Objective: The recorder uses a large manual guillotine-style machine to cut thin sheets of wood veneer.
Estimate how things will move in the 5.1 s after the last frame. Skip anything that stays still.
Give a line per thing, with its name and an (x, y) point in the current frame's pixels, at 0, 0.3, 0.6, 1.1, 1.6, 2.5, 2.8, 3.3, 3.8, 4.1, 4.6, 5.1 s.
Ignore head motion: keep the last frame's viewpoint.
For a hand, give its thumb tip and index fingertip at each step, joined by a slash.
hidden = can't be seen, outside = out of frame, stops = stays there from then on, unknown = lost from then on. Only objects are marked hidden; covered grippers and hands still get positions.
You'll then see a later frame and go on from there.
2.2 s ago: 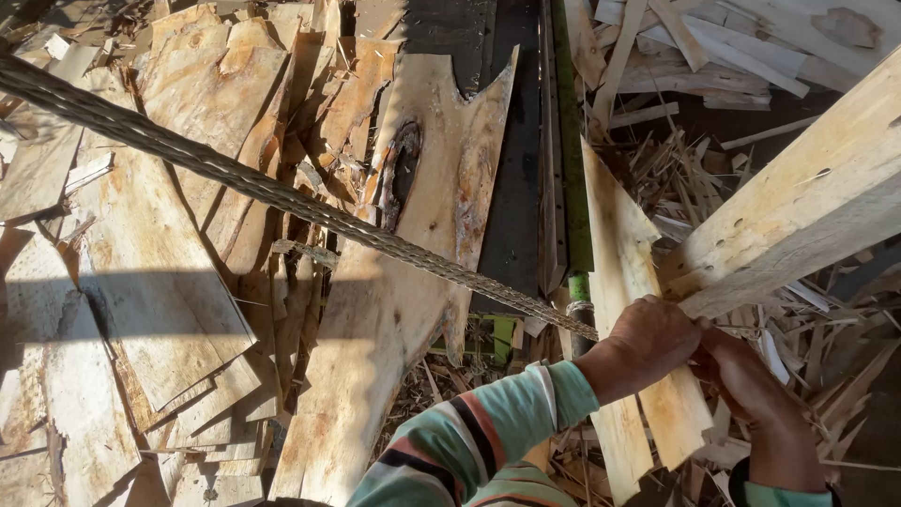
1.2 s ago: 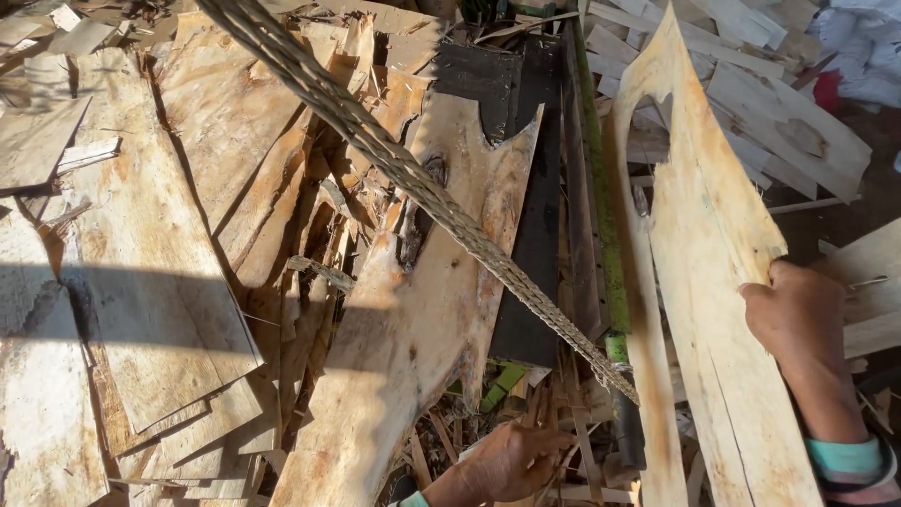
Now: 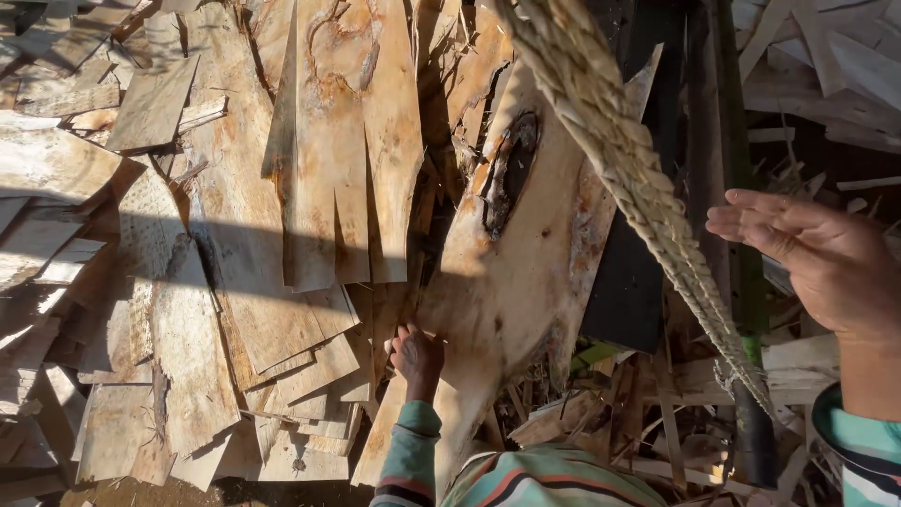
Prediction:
forked veneer sheet with oval hole: (504, 268) (504, 268) (504, 268) (504, 268) (532, 238) (563, 269) (569, 271) (577, 259) (579, 258) (573, 259) (574, 256) (581, 251)
long dark bark strip: (497, 190) (497, 190) (497, 190) (497, 190) (504, 174) (563, 210) (564, 234) (582, 226) (577, 219) (610, 204) (658, 149) (655, 155)
small rounded bark chunk: (524, 134) (524, 134) (524, 134) (524, 134) (524, 134) (524, 134) (586, 148) (596, 125) (601, 127) (664, 103) (788, 63) hidden
left hand: (440, 337)/(414, 326) (449, 324)/(417, 298) (506, 243)/(486, 225) (520, 206)/(500, 195) (514, 186)/(515, 189) (564, 211)/(560, 205) (570, 214)/(561, 214) (582, 119)/(578, 129) (581, 114)/(579, 123) (583, 120)/(581, 128) (573, 117)/(573, 125) (583, 111)/(584, 119)
right hand: (752, 227)/(736, 221) (698, 283)/(674, 269) (659, 287)/(635, 262) (662, 305)/(639, 282) (658, 301)/(636, 278) (583, 148)/(578, 161) (589, 144)/(587, 147) (596, 141)/(597, 136) (594, 142)/(593, 141) (639, 118)/(644, 119) (817, 55)/(783, 62) (613, 131)/(618, 144)

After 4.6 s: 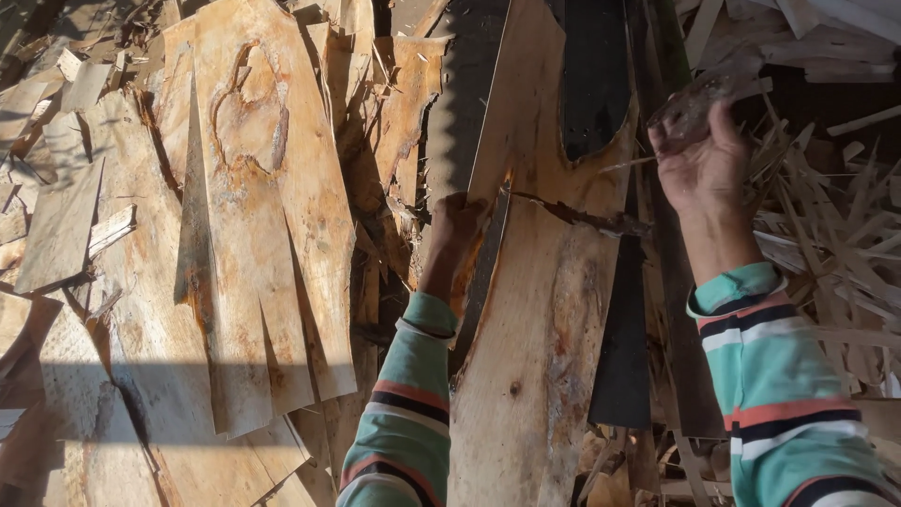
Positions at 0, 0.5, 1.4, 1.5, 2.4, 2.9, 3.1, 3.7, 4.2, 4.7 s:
forked veneer sheet with oval hole: (521, 352) (525, 351) (507, 368) (507, 368) (457, 408) (456, 420) (503, 396) (513, 384) (527, 358) (551, 376)
long dark bark strip: (584, 217) (583, 222) (494, 258) (494, 258) (494, 258) hidden hidden hidden hidden hidden
left hand: (483, 200)/(488, 206) (491, 195)/(496, 199) (496, 382)/(464, 351) (469, 449)/(430, 424) outside outside (496, 461)/(493, 433) (488, 506)/(535, 500) (503, 504)/(529, 497) (447, 428)/(467, 420)
right hand: (727, 99)/(696, 100) (531, 207)/(542, 214) (628, 219)/(626, 194) (645, 229)/(642, 208) (599, 506)/(596, 482) (498, 487)/(518, 489) (480, 474)/(500, 477) (519, 471)/(543, 420) outside/(640, 493) outside

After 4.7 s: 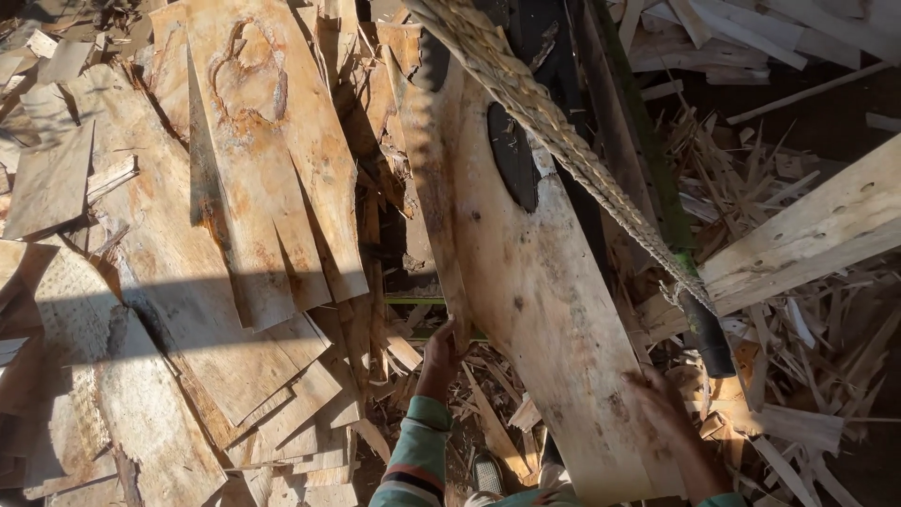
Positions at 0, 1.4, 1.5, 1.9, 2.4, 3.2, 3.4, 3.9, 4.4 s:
forked veneer sheet with oval hole: (532, 268) (491, 246) (473, 237) (460, 261) (428, 257) (442, 246) (399, 219) (316, 207) (310, 355)
green guillotine blade lever with black handle: (655, 169) (653, 174) (650, 173) (657, 177) (649, 181) (634, 166) stops
left hand: (451, 317)/(464, 318) (427, 266)/(432, 256) (411, 260)/(415, 251) (390, 318)/(395, 307) (369, 301)/(369, 280) (391, 279)/(393, 258) (349, 234)/(355, 209) (164, 403)/(182, 370) (362, 334)/(356, 322)
right hand: (623, 374)/(637, 369) (676, 337)/(690, 326) (678, 336)/(687, 322) (678, 334)/(691, 320) (676, 329)/(690, 320) (501, 425)/(504, 380) (448, 403)/(441, 361) (569, 350)/(558, 348) (525, 334)/(522, 328)

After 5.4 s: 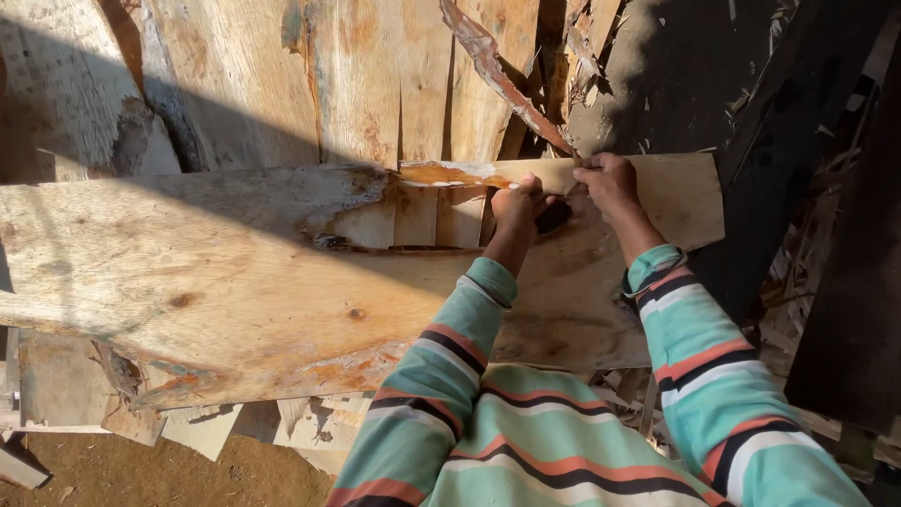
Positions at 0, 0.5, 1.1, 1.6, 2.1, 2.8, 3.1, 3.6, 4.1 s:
forked veneer sheet with oval hole: (366, 289) (371, 280) (375, 275) (373, 270) (380, 266) (380, 266) (382, 255) (392, 263) (386, 275)
long dark bark strip: (504, 85) (526, 78) (508, 67) (488, 87) (516, 120) (660, 156) (734, 174) hidden hidden
left hand: (530, 176)/(535, 181) (544, 186)/(539, 193) (523, 184)/(540, 154) (526, 177)/(533, 165) (518, 170)/(504, 137) (464, 218)/(460, 201) (486, 236)/(484, 213) (483, 233)/(484, 237) (416, 273)/(401, 251)
right hand: (574, 170)/(579, 168) (569, 187)/(571, 185) (557, 190)/(556, 187) (539, 178)/(546, 180) (564, 168)/(561, 176) (785, 138)/(775, 120) (651, 148)/(678, 134) (727, 232)/(738, 238) (673, 241)/(694, 224)

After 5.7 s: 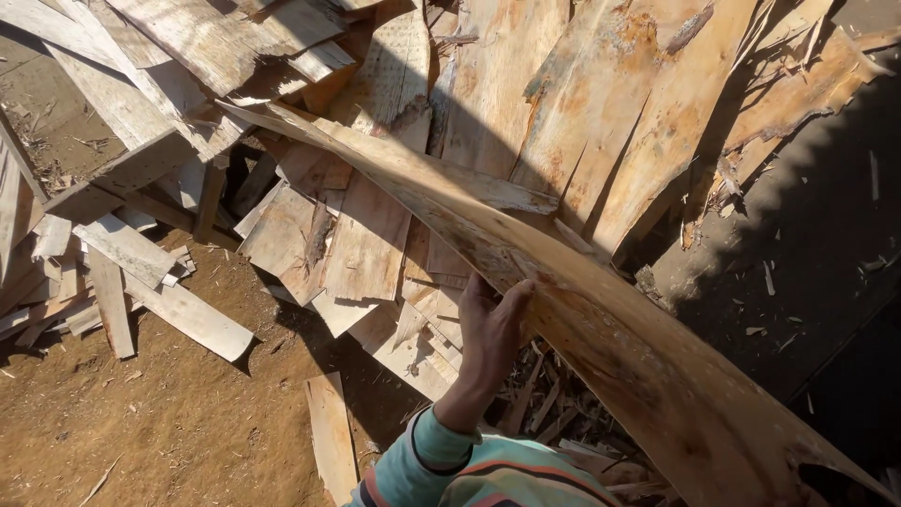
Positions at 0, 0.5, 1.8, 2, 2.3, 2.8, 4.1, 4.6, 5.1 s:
forked veneer sheet with oval hole: (556, 289) (644, 235) (809, 338) (818, 349) (790, 359) (835, 375) (847, 379) stops
left hand: (528, 285)/(520, 270) (656, 223)/(670, 183) (651, 330)/(653, 323) (651, 357)/(662, 343) (604, 366)/(622, 354) (642, 364)/(636, 368) (679, 365)/(695, 342) stops
right hand: (771, 482)/(761, 459) outside outside outside outside outside outside outside outside

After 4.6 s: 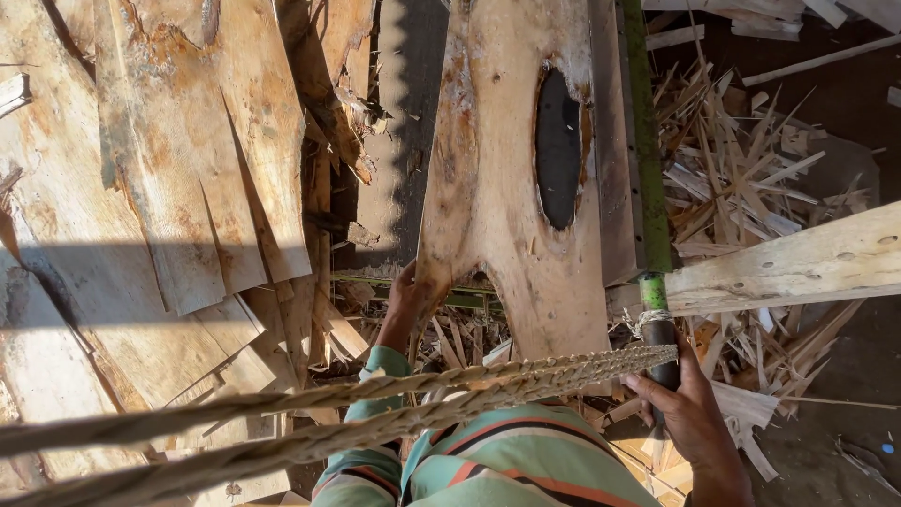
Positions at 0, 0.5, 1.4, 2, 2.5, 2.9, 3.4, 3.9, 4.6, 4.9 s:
forked veneer sheet with oval hole: (514, 190) (510, 190) (510, 192) (515, 184) (520, 173) (522, 171) (511, 188) (519, 177) (516, 128) (523, 134)
green guillotine blade lever with black handle: (645, 169) (643, 169) (644, 171) (647, 167) (659, 182) (651, 196) (643, 192) (618, 192) (634, 180) (609, 188)
left hand: (429, 276)/(430, 254) (433, 277)/(430, 258) (432, 282)/(431, 260) (435, 275)/(438, 246) (439, 264)/(436, 245) (434, 276)/(435, 255) (431, 270)/(427, 251) (434, 270)/(431, 253) (442, 219)/(440, 204) (447, 222)/(444, 206)
right hand: (631, 377)/(656, 333) (631, 375)/(654, 333) (636, 376)/(656, 332) (637, 376)/(663, 328) (645, 381)/(678, 334) (625, 392)/(661, 343) (642, 394)/(665, 351) (600, 381)/(629, 354) (628, 376)/(649, 357) (585, 383)/(616, 359)

